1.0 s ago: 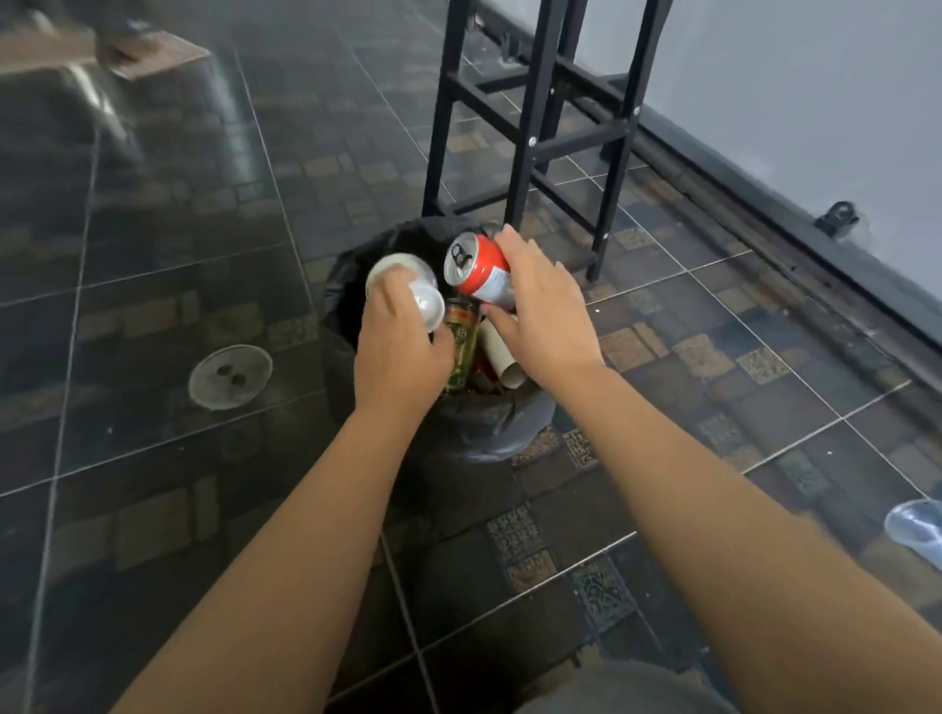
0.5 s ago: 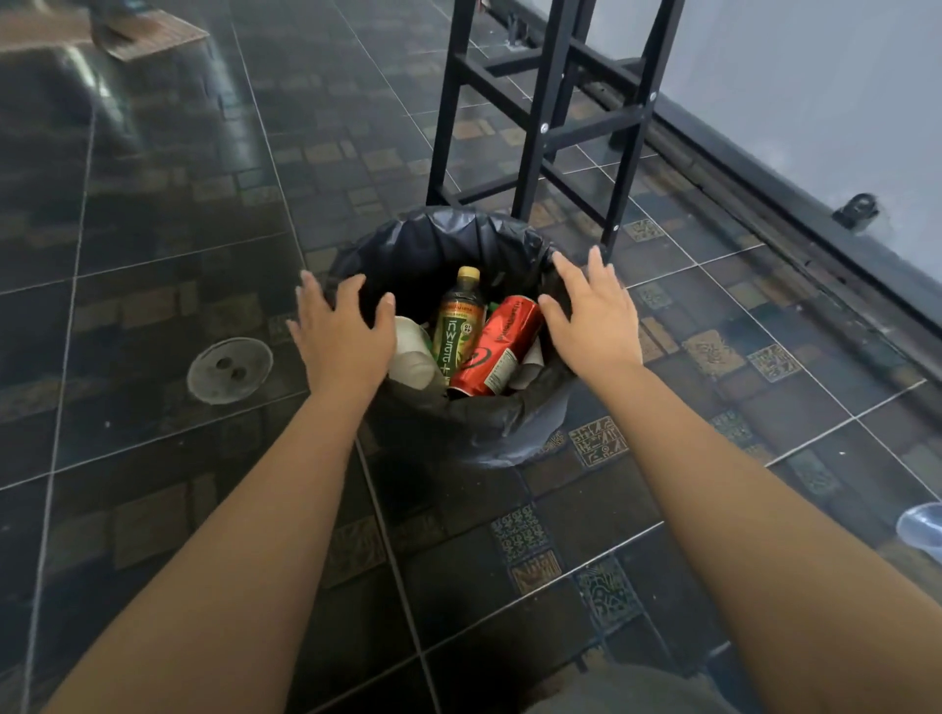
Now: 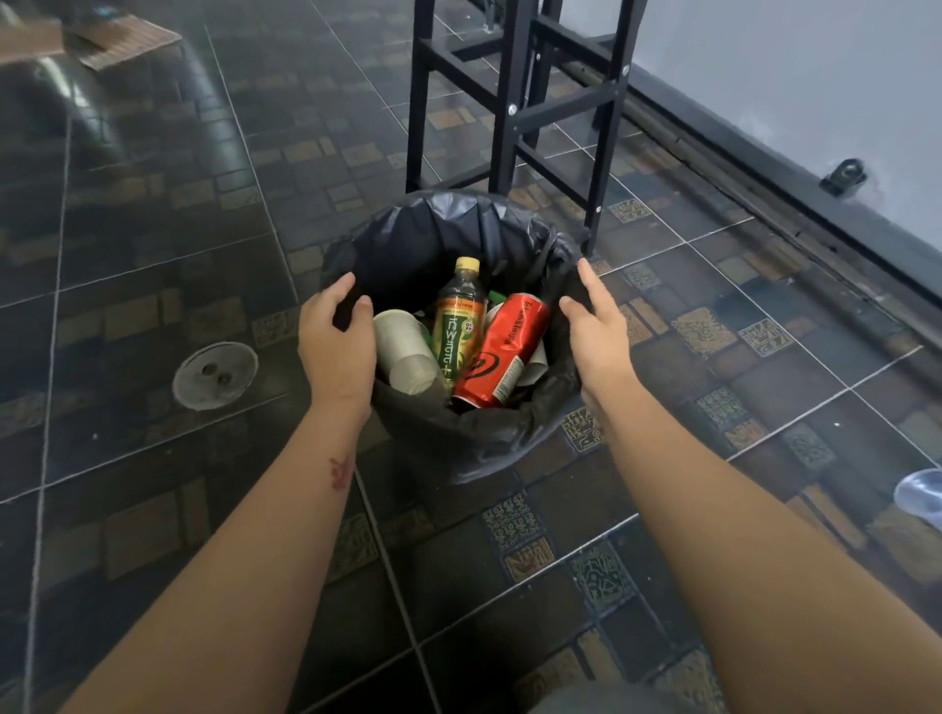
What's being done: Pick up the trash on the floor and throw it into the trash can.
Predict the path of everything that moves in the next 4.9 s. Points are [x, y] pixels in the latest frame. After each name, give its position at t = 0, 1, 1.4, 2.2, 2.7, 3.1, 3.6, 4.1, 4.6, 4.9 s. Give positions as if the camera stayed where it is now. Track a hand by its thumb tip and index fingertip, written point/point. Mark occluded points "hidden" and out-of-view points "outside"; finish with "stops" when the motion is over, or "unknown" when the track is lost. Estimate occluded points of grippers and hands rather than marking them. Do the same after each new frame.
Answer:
trash can with black liner: [459, 333] [818, 356] [820, 357] [820, 357] [820, 357] [820, 357] [820, 357] [820, 357] [818, 355] [874, 336]
clear plastic cup: [921, 496] [921, 496] [921, 496] [921, 496] outside outside [896, 320] outside stops
left hand: [361, 296]/[349, 270] [757, 284]/[747, 271] [819, 327]/[785, 292] [809, 334]/[783, 296] [811, 337]/[780, 299] [808, 344]/[777, 304] [792, 337]/[776, 293] [752, 307]/[723, 269] [731, 299]/[734, 259] [789, 254]/[781, 210]
right hand: [564, 301]/[577, 261] outside outside [918, 495]/outside [938, 497]/outside outside [850, 364]/[832, 333] outside outside outside

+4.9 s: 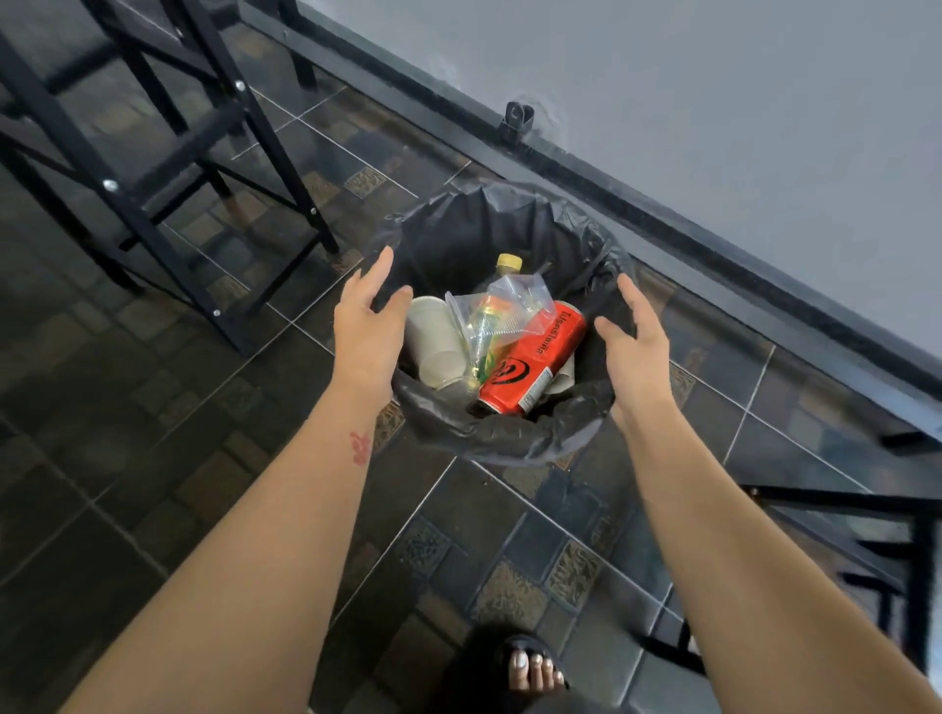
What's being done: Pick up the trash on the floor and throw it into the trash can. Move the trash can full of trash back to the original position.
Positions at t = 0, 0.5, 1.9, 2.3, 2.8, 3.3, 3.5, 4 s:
trash can with black liner: [500, 321] hidden hidden hidden hidden outside outside outside

